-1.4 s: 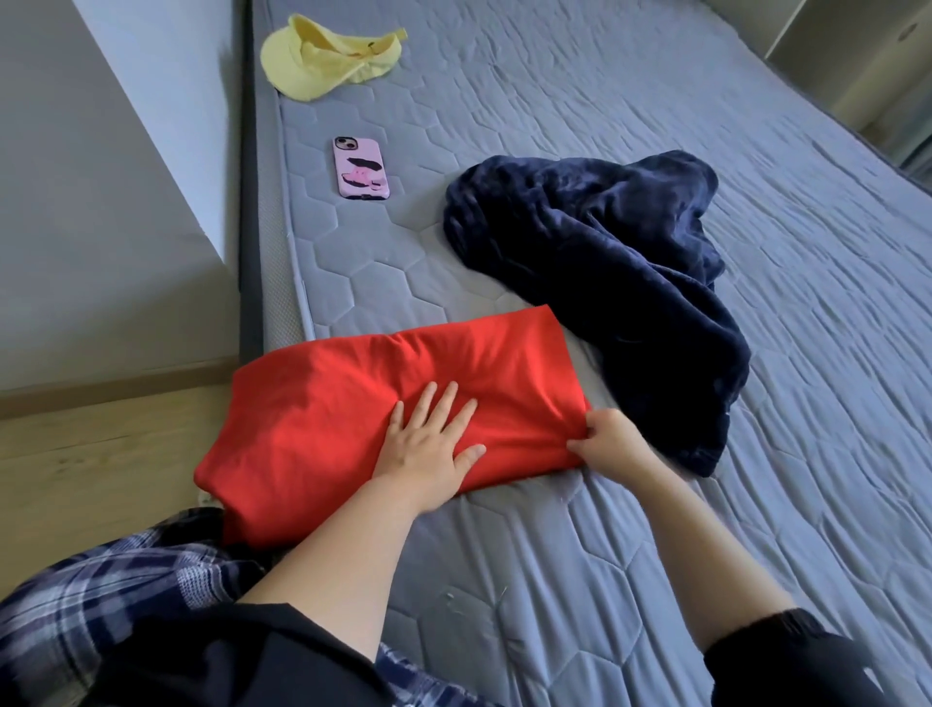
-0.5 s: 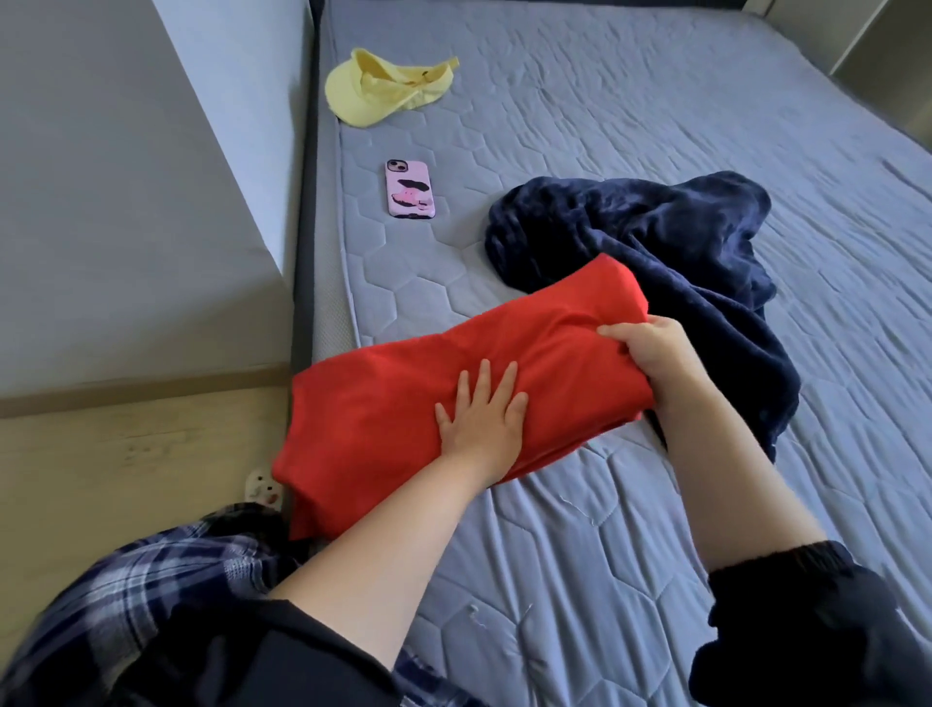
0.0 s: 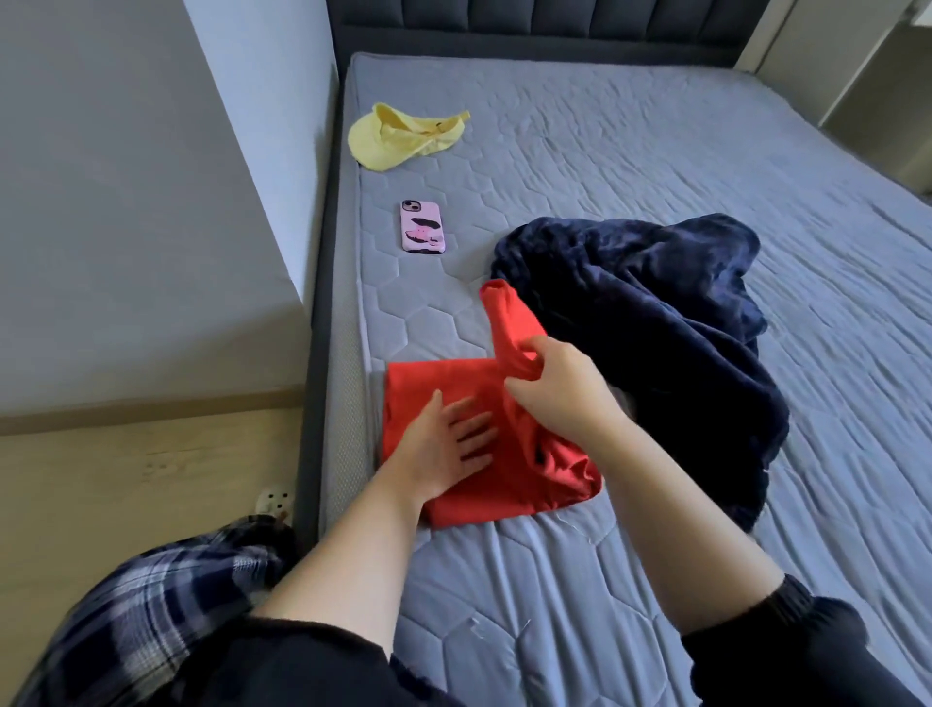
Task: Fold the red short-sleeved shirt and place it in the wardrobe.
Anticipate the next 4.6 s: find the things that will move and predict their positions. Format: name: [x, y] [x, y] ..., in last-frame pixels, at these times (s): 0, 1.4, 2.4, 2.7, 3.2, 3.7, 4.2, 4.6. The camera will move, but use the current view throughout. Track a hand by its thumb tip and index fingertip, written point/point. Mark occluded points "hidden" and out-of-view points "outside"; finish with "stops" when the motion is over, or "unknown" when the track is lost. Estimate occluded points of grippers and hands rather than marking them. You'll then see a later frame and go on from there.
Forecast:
red short-sleeved shirt: [495, 430] [472, 429] outside hidden hidden hidden hidden hidden
left hand: [446, 391]/[483, 403] [449, 444]/[439, 439] outside unknown
right hand: [511, 376]/[513, 348] [518, 434]/[508, 445] outside unknown

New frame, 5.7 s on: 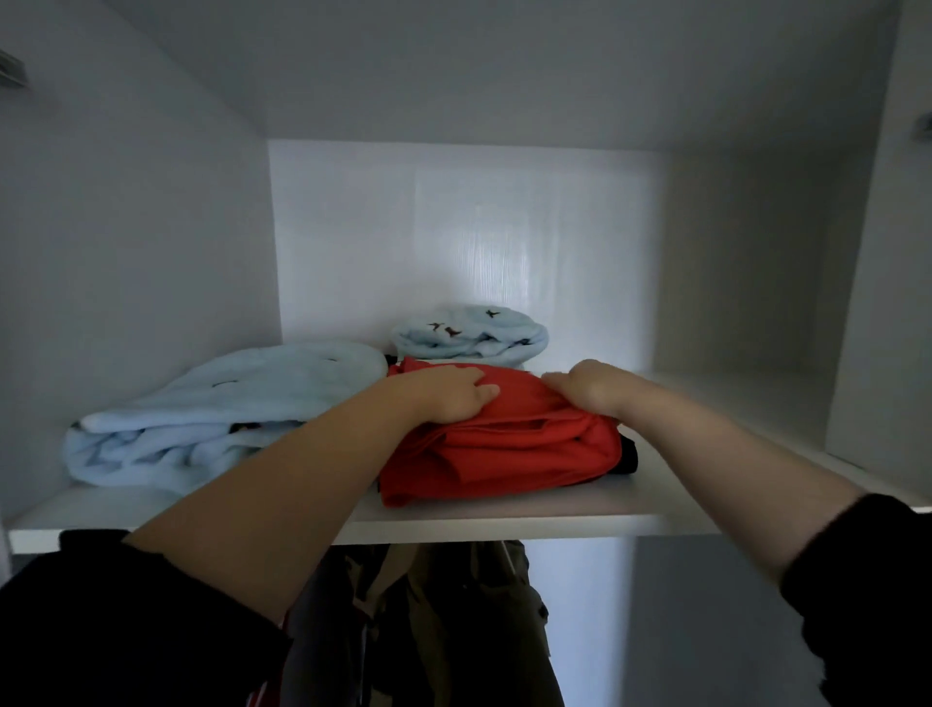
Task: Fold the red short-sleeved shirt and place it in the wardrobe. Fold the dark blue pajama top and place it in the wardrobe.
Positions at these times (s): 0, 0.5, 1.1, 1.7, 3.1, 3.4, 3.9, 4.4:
red short-sleeved shirt: [499, 434] [477, 380] [492, 417] [451, 405] hidden hidden hidden hidden
left hand: [495, 384]/[482, 373] [462, 313]/[445, 294] [473, 377]/[463, 377] [544, 389]/[537, 364] unknown
right hand: [537, 376]/[558, 402] [488, 308]/[485, 318] [514, 364]/[515, 346] [618, 402]/[624, 401] unknown

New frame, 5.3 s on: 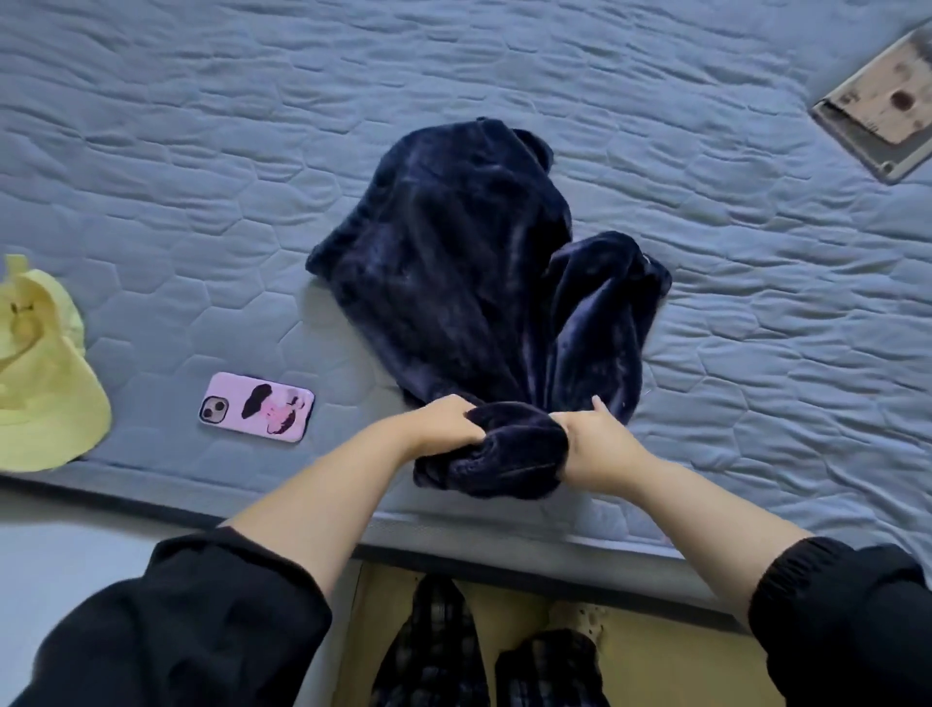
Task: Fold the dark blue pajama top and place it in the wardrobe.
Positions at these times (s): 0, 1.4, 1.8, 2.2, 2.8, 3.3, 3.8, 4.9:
dark blue pajama top: [488, 299] [692, 440] [712, 469] [700, 465] [750, 334] [661, 448] [653, 460] [605, 378]
left hand: [475, 439]/[472, 440] [614, 427]/[611, 416] [675, 520]/[670, 533] [707, 536]/[662, 461] [576, 223]/[575, 221] [624, 538]/[624, 523] [531, 508]/[540, 510] [551, 439]/[523, 381]
right hand: [546, 455]/[543, 451] [817, 479]/[823, 407] [732, 486]/[711, 458] [825, 462]/[842, 451] outside [759, 630]/[748, 590] [771, 600]/[804, 617] [624, 416]/[627, 385]

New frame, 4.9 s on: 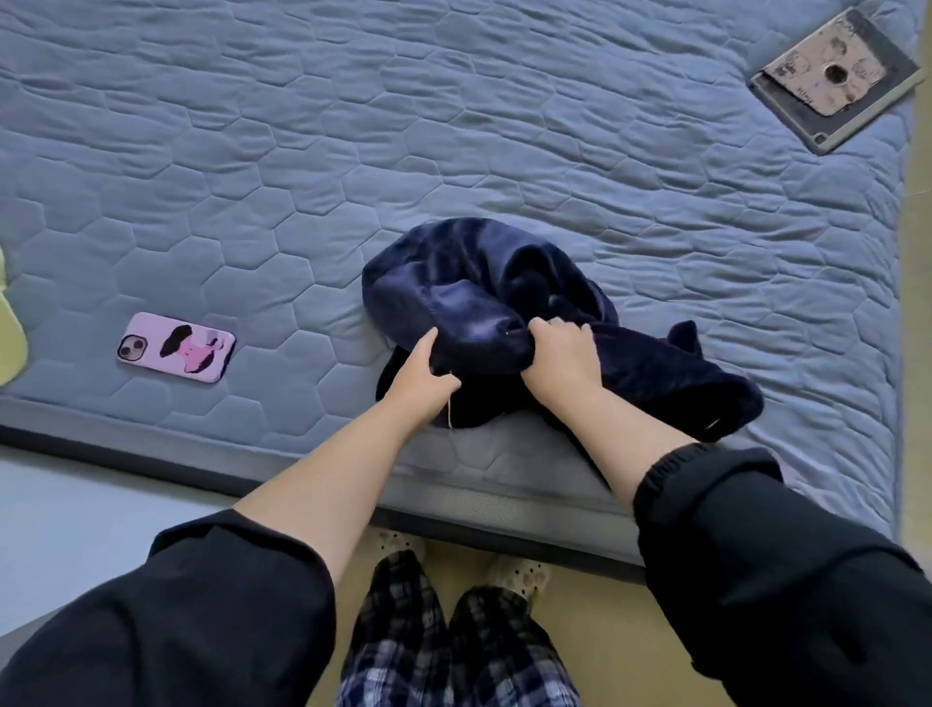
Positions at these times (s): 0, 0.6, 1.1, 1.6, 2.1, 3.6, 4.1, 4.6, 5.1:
dark blue pajama top: [517, 328] [653, 338] [632, 358] [627, 377] [646, 408] [664, 427] [631, 453] [628, 471] [909, 488]
left hand: [450, 378]/[430, 325] [482, 368]/[443, 320] [564, 378]/[549, 286] [472, 352]/[494, 349] [561, 362]/[549, 341] [572, 447]/[575, 453] [580, 392]/[549, 374] [620, 426]/[634, 430] outside
right hand: [523, 359]/[529, 330] [725, 392]/[780, 386] [651, 445]/[618, 444] [621, 416]/[602, 396] [711, 487]/[675, 475] [673, 405]/[677, 373] [600, 492]/[607, 480] [677, 448]/[686, 373] outside

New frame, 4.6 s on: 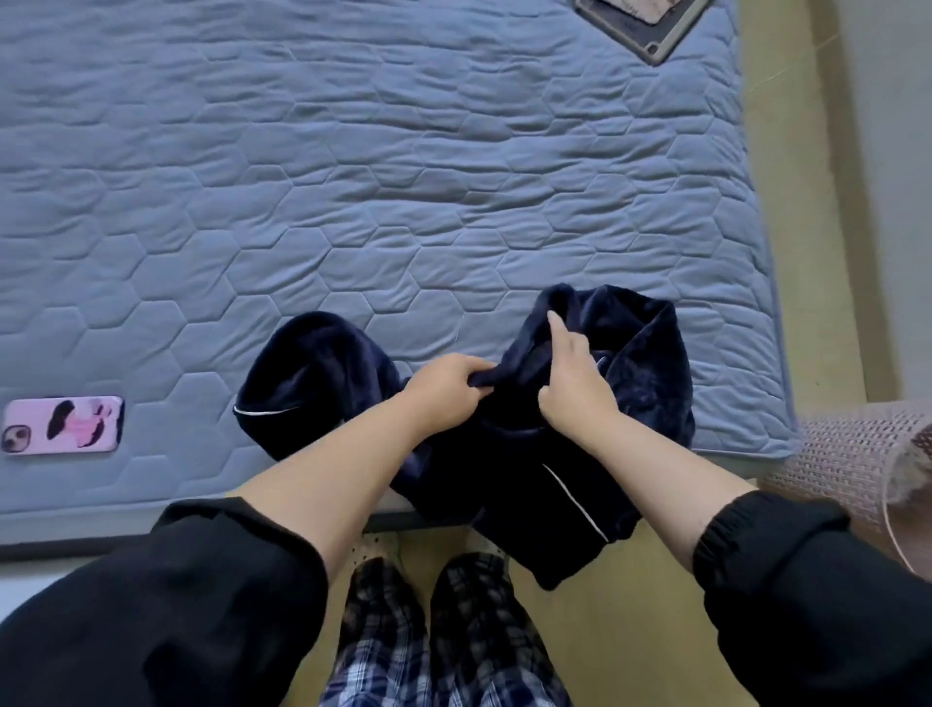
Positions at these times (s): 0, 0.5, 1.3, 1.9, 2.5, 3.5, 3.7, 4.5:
dark blue pajama top: [510, 423] [490, 401] hidden hidden hidden hidden hidden [468, 388]
left hand: [489, 384]/[504, 384] [375, 23]/outside unknown
right hand: [552, 389]/[546, 316] outside unknown

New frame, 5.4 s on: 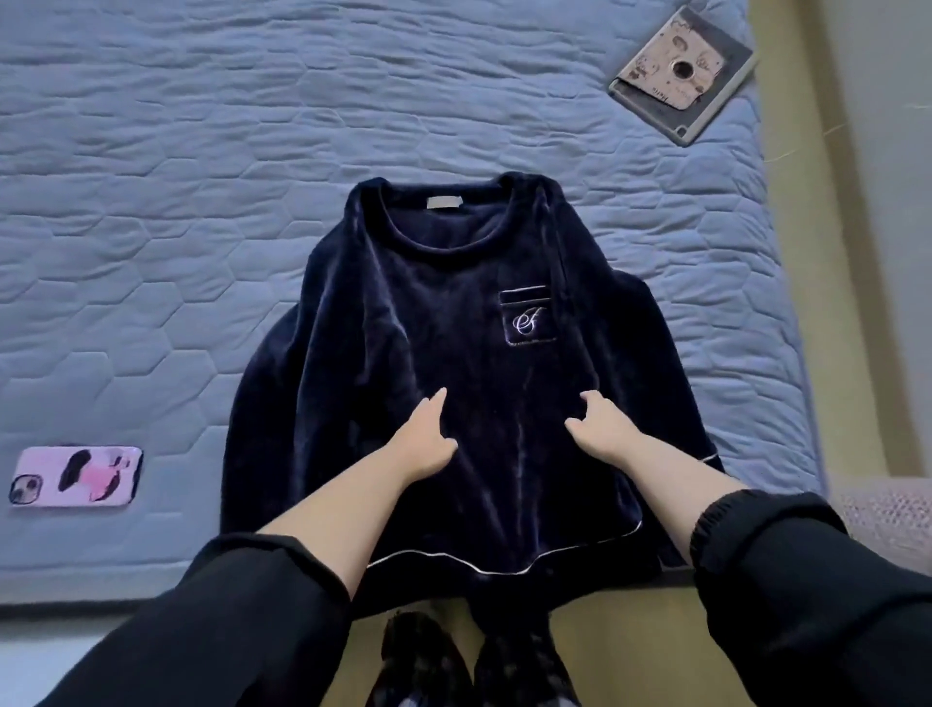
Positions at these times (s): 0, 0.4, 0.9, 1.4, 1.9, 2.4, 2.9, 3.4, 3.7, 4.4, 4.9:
dark blue pajama top: [466, 386] [466, 386] [497, 399] [504, 409] [490, 403] [489, 411] [471, 409] [394, 441] [439, 413] [414, 417] [423, 411]
left hand: [448, 440]/[438, 387] [551, 495]/[552, 460] [617, 508]/[604, 480] [604, 521]/[616, 505] [599, 542]/[604, 512] [522, 544]/[536, 523] [279, 550]/[325, 549] outside [239, 464]/[213, 444] [293, 597]/[293, 589] [370, 571]/[368, 507]
right hand: [571, 421]/[585, 395] [630, 475]/[653, 447] [820, 416]/[855, 379] [635, 563]/[624, 526] [673, 565]/[663, 570] [661, 540]/[665, 510] [442, 547]/[432, 483] [381, 511]/[381, 452] [379, 514]/[384, 456] [432, 559]/[435, 511] [444, 560]/[441, 521]

